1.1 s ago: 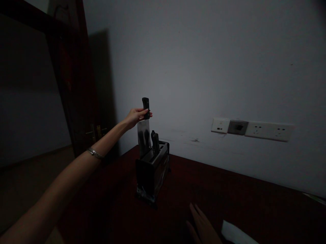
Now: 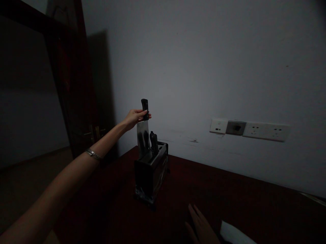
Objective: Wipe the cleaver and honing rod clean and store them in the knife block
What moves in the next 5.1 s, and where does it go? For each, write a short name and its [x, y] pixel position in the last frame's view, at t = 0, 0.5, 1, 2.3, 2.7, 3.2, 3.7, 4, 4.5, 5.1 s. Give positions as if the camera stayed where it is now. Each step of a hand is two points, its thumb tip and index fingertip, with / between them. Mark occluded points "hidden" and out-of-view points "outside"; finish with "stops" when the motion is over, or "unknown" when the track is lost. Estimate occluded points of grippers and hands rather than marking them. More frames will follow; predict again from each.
steel cleaver with curved black handle: [144, 128] [143, 128] [144, 129] [146, 138] [146, 140] [146, 142] stops
left hand: [148, 111]/[150, 113] [147, 112]/[149, 113] [147, 111]/[150, 113] [149, 128]/[151, 128] [148, 134]/[150, 134] [149, 146]/[150, 147] [150, 149]/[150, 147] [147, 151]/[150, 145] [134, 159]/[135, 160] [133, 175]/[133, 171]
right hand: [186, 225]/[186, 208] [187, 225]/[186, 208] [186, 225]/[186, 208] [187, 225]/[186, 208] [187, 226]/[186, 209] [186, 225]/[186, 209] [186, 225]/[187, 209] [186, 225]/[187, 209] [187, 224]/[187, 209] [170, 163]/[170, 154]

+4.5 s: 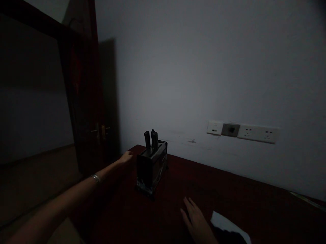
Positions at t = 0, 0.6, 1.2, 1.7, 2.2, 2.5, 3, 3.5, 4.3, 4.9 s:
steel cleaver with straight dark handle: [155, 141] [155, 141] [155, 140] [155, 140] [155, 138] [154, 136] [153, 130] [156, 115] [216, 143] [217, 171]
left hand: [136, 155]/[137, 156] [134, 169]/[135, 167] stops
right hand: [182, 212]/[183, 200] [168, 157]/[169, 150] [152, 144]/[156, 141] [153, 144]/[155, 142] [152, 141]/[155, 139] [152, 132]/[155, 130] [152, 117]/[156, 115] [155, 100]/[159, 97] [213, 130]/[216, 126] [219, 173]/[216, 166]

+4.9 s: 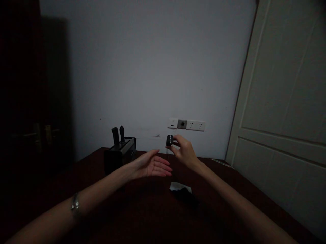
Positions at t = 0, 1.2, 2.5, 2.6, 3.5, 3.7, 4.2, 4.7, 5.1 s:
steel cleaver with straight dark handle: [169, 145] [171, 154] [159, 168] [159, 168] [160, 170] stops
black and white wiping cloth: [183, 192] hidden [178, 186] [179, 187] [169, 145] stops
right hand: [170, 146]/[168, 142] [166, 174]/[161, 165] [178, 183]/[177, 180] [177, 186]/[177, 178] [171, 146]/[167, 140] [162, 153]/[159, 148] stops

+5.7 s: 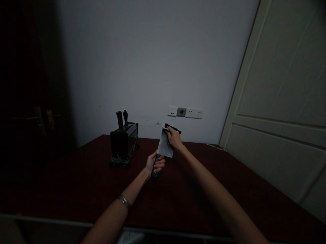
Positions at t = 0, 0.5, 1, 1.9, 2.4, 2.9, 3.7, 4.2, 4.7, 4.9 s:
steel cleaver with straight dark handle: [164, 149] [163, 148] [163, 148] [163, 141] [162, 141] [162, 143] [162, 147] [162, 148] [161, 145] [166, 150]
black and white wiping cloth: [172, 130] [173, 129] [172, 132] [163, 147] [161, 149] [160, 148] [168, 140] [171, 144] [170, 146] [177, 133]
right hand: [166, 132]/[165, 126] [168, 132]/[166, 126] [167, 137]/[165, 131] [161, 153]/[156, 146] [160, 152]/[156, 146] [158, 152]/[154, 146] [165, 145]/[162, 139] [170, 149]/[166, 143] [168, 151]/[163, 145] [173, 136]/[169, 132]

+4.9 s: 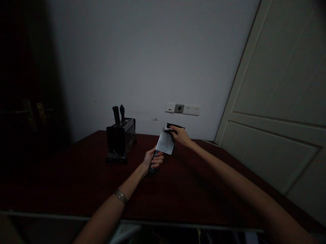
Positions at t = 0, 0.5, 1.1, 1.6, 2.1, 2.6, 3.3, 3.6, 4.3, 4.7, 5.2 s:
steel cleaver with straight dark handle: [163, 146] [163, 145] [164, 145] [162, 145] [162, 143] [162, 143] [160, 137] [161, 143] [164, 147] [163, 147] [162, 140]
black and white wiping cloth: [174, 129] [170, 125] [167, 123] [166, 123] [170, 123] [172, 132] [163, 145] [169, 138] [166, 138] [165, 136] [163, 137]
right hand: [170, 132]/[166, 128] [168, 130]/[162, 125] [165, 127]/[160, 123] [163, 129]/[158, 123] [167, 127]/[163, 121] [170, 138]/[165, 132] [165, 151]/[158, 144] [168, 145]/[162, 139] [167, 146]/[158, 142] [166, 142]/[158, 138] [162, 142]/[156, 137]

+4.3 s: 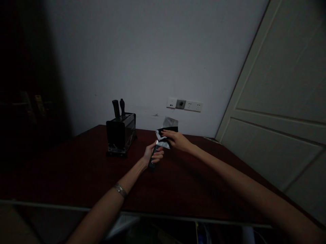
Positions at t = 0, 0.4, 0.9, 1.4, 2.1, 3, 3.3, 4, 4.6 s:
steel cleaver with straight dark handle: [164, 142] [164, 142] [163, 135] [163, 135] [162, 132] [164, 136] [163, 133] [165, 137] [168, 140]
black and white wiping cloth: [167, 133] [166, 131] [163, 132] [164, 130] [165, 132] [177, 124] [168, 141] [177, 120] [175, 119]
right hand: [167, 142]/[158, 138] [167, 138]/[159, 134] [163, 138]/[156, 132] [163, 135]/[158, 129] [164, 139]/[159, 131] [174, 132]/[169, 126] [170, 148]/[162, 141] [175, 126]/[170, 120] [170, 123]/[165, 116]

